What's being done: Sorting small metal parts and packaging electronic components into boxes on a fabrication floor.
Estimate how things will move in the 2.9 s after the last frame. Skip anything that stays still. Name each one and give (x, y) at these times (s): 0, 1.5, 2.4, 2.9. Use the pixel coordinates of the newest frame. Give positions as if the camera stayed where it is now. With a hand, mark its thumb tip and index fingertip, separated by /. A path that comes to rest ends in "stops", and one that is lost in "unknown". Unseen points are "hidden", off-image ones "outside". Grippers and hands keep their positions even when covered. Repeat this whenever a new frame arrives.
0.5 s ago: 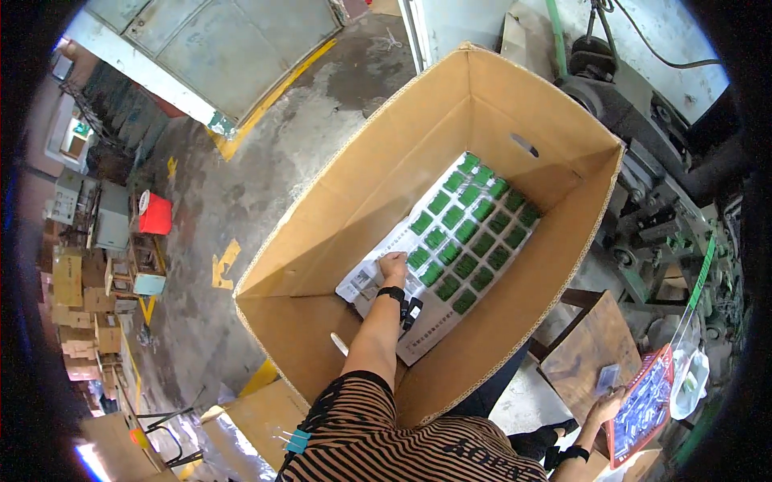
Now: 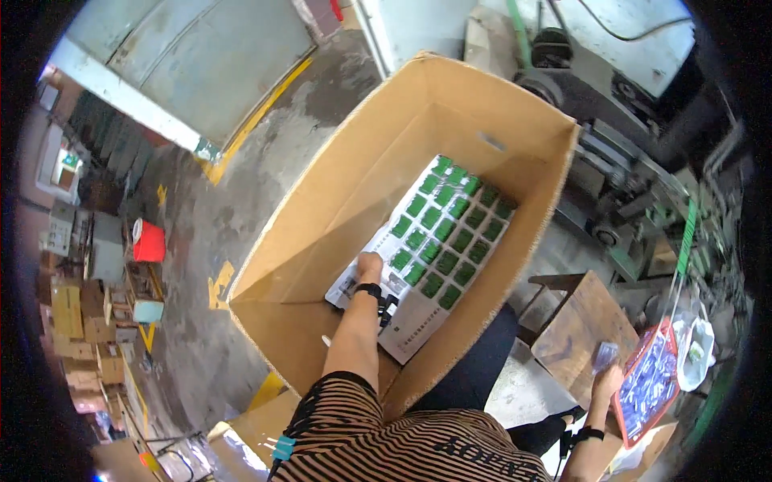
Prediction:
stack of green metal clips: (688, 241) (645, 221) (600, 346) (597, 341)
left hand: (372, 251)/(371, 256) (587, 339)/(589, 350) (620, 352)/(623, 361) (625, 341)/(628, 356)
right hand: (607, 370)/(611, 363) (675, 249)/(678, 216) (641, 356)/(641, 346) (643, 361)/(644, 352)

